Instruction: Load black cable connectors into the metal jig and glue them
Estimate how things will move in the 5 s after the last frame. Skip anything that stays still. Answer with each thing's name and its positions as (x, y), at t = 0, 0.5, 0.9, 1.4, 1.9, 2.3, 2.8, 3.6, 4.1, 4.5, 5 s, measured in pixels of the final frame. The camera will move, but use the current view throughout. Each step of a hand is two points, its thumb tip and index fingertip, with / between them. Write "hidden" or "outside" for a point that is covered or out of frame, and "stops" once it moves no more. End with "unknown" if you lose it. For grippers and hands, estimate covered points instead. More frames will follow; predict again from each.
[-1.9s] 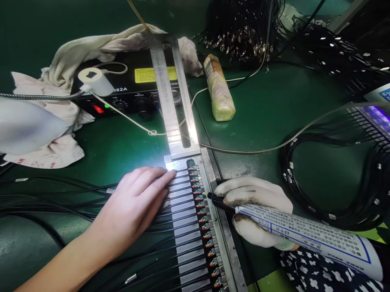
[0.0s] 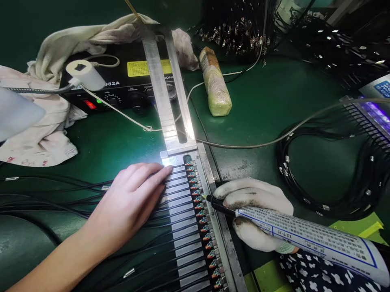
white and blue glue tube with black nozzle: (305, 235) (301, 231) (305, 234) (306, 237) (314, 259) (309, 253) (313, 257) (311, 253) (312, 255) (312, 253) (321, 259)
left hand: (161, 189)/(174, 171) (160, 190)/(174, 171) (160, 189)/(174, 172) (162, 199)/(174, 177) (186, 268)/(189, 228) (189, 269)/(191, 228) (192, 267)/(190, 226) (194, 279)/(190, 230) (193, 273)/(190, 228) (194, 272)/(190, 228) (191, 264)/(190, 226)
right hand: (232, 219)/(225, 210) (227, 218)/(222, 206) (230, 219)/(223, 207) (232, 219)/(224, 210) (233, 238)/(228, 223) (232, 230)/(226, 217) (235, 233)/(229, 224) (233, 232)/(227, 217) (235, 236)/(228, 222) (234, 230)/(227, 219) (240, 237)/(233, 220)

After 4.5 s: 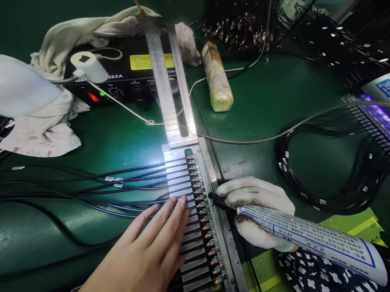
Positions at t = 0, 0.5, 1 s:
white and blue glue tube with black nozzle: (306, 236) (314, 241) (310, 251)
right hand: (233, 218)/(226, 208) (238, 223)/(232, 207) (233, 232)/(228, 214)

